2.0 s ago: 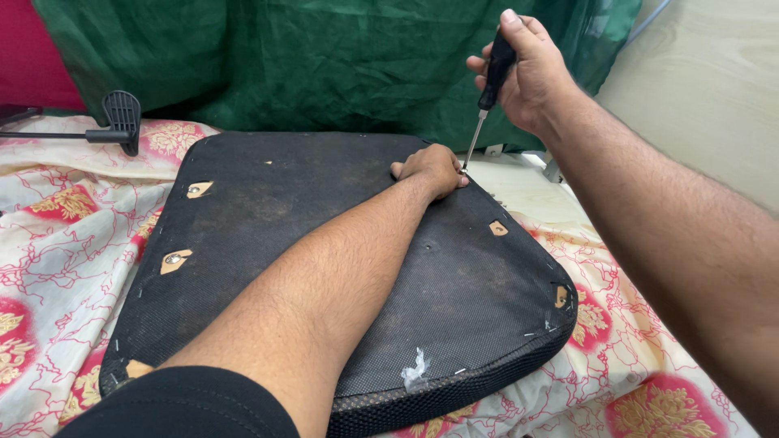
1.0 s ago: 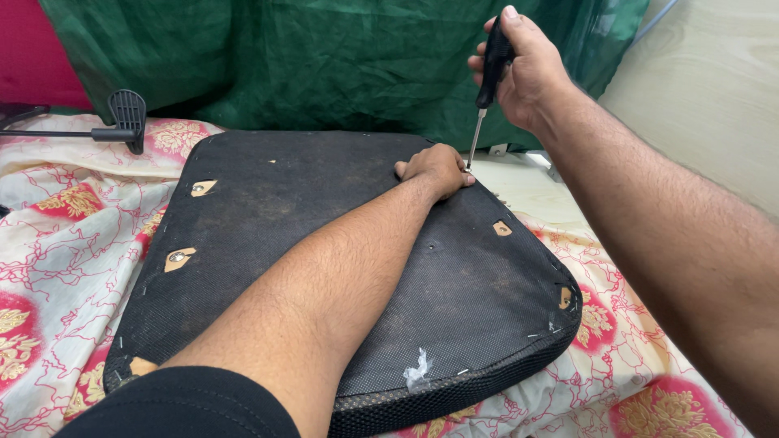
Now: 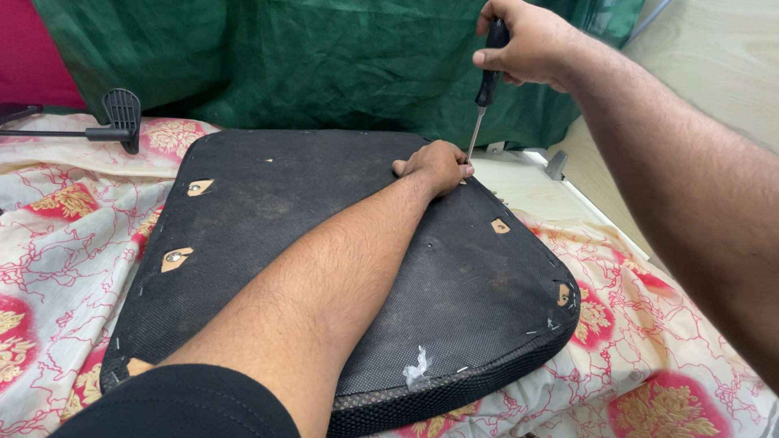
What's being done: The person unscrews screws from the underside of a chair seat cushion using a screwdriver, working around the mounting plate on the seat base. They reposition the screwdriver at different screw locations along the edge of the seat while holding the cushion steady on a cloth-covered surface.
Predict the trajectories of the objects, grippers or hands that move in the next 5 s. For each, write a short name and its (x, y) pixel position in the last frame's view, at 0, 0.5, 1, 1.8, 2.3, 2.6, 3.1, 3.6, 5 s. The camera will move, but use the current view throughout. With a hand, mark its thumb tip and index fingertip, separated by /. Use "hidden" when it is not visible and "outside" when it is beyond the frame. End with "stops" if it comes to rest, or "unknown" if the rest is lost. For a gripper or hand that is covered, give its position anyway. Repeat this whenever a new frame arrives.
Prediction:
right hand: (477, 55)/(486, 34) (480, 46)/(496, 42) (491, 36)/(509, 48) (492, 36)/(483, 26) (485, 32)/(498, 35) (493, 43)/(505, 40) (503, 43)/(501, 41) (487, 47)/(480, 43) (503, 23)/(483, 22)

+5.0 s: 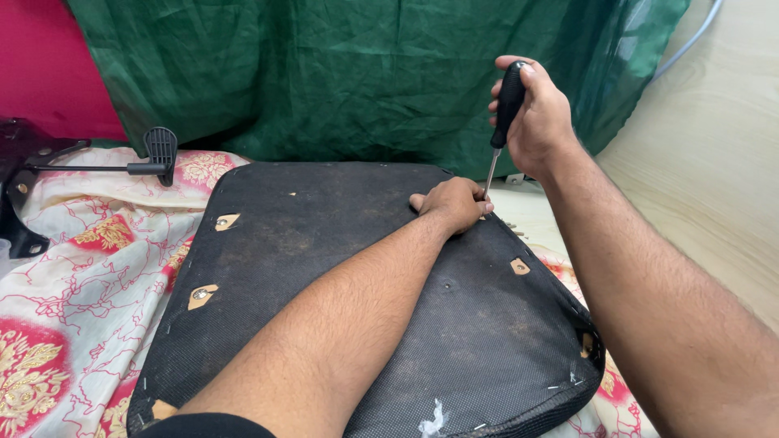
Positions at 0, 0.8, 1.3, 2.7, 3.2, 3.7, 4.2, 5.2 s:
black-handled screwdriver: (503, 125) (512, 135) (501, 133) (504, 132) (504, 134) (511, 132) (508, 130) (526, 131)
right hand: (525, 67)/(505, 65) (516, 75)/(528, 76) (497, 76)/(513, 77) (529, 92)/(507, 76) (501, 94)/(519, 86) (524, 98)/(521, 100) (522, 105)/(508, 107) (512, 122)/(515, 124)

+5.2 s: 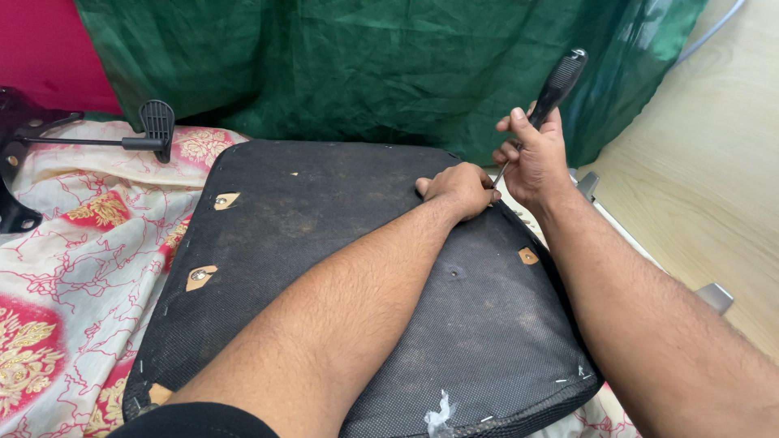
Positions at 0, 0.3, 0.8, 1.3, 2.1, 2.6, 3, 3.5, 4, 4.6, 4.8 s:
black-handled screwdriver: (538, 116) (518, 113) (522, 114) (528, 115) (521, 112) (525, 115) (524, 114) (520, 113) (521, 116) (523, 116) (531, 119)
right hand: (525, 105)/(527, 108) (535, 101)/(508, 108) (530, 101)/(512, 110) (511, 109)/(519, 112) (538, 103)/(508, 107) (524, 106)/(516, 109) (519, 110)/(521, 112) (524, 109)/(515, 110) (533, 104)/(511, 107) (539, 104)/(516, 110) (521, 110)/(526, 113)

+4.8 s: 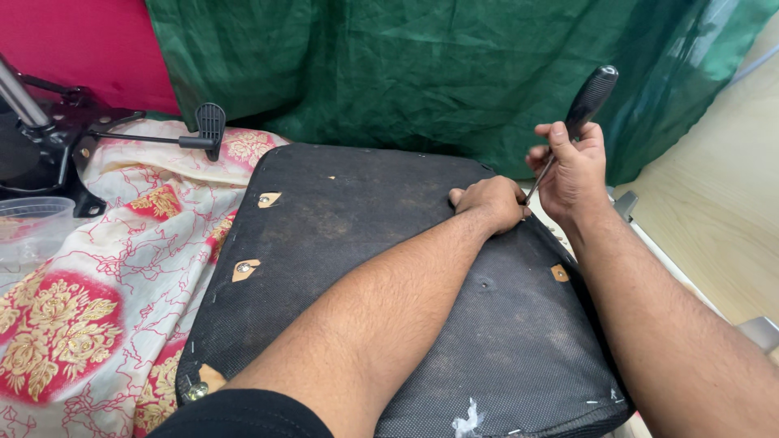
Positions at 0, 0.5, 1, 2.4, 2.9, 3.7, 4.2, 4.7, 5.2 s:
black-handled screwdriver: (568, 131) (563, 130) (560, 130) (570, 133) (565, 133) (550, 130) (554, 129) stops
right hand: (560, 122)/(564, 125) (557, 123)/(557, 124) (572, 123)/(552, 130) (572, 119)/(563, 122) (560, 122)/(558, 126) (564, 120)/(543, 126) (571, 120)/(544, 120) (576, 121)/(548, 119) (584, 120)/(550, 120)

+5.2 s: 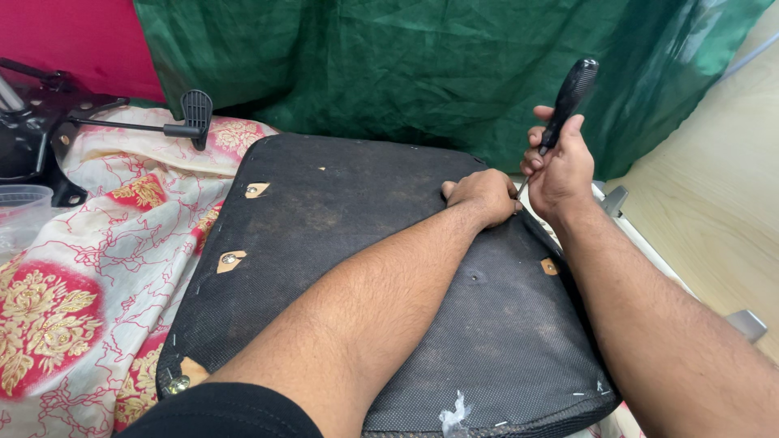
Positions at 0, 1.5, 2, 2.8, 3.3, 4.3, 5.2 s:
right hand: (580, 115)/(546, 114) (551, 117)/(558, 123) (541, 121)/(551, 119) (579, 117)/(545, 119) (572, 115)/(548, 118) (556, 116)/(546, 119) (549, 117)/(546, 119)

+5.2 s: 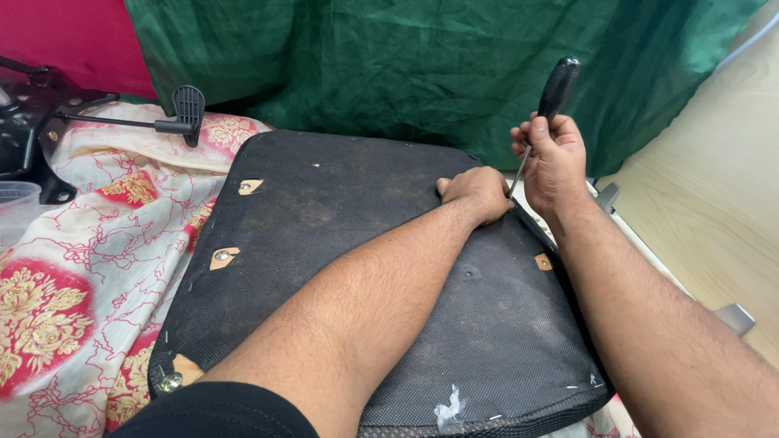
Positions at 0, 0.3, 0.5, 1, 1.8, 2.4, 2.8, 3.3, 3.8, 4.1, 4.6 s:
right hand: (542, 115)/(539, 118) (552, 112)/(537, 115) (542, 113)/(526, 115) (562, 115)/(535, 115) (553, 114)/(542, 120) (531, 120)/(537, 117) (555, 115)/(533, 114) (560, 114)/(534, 114) (529, 117)/(536, 121) (548, 115)/(533, 116) (571, 113)/(539, 116)

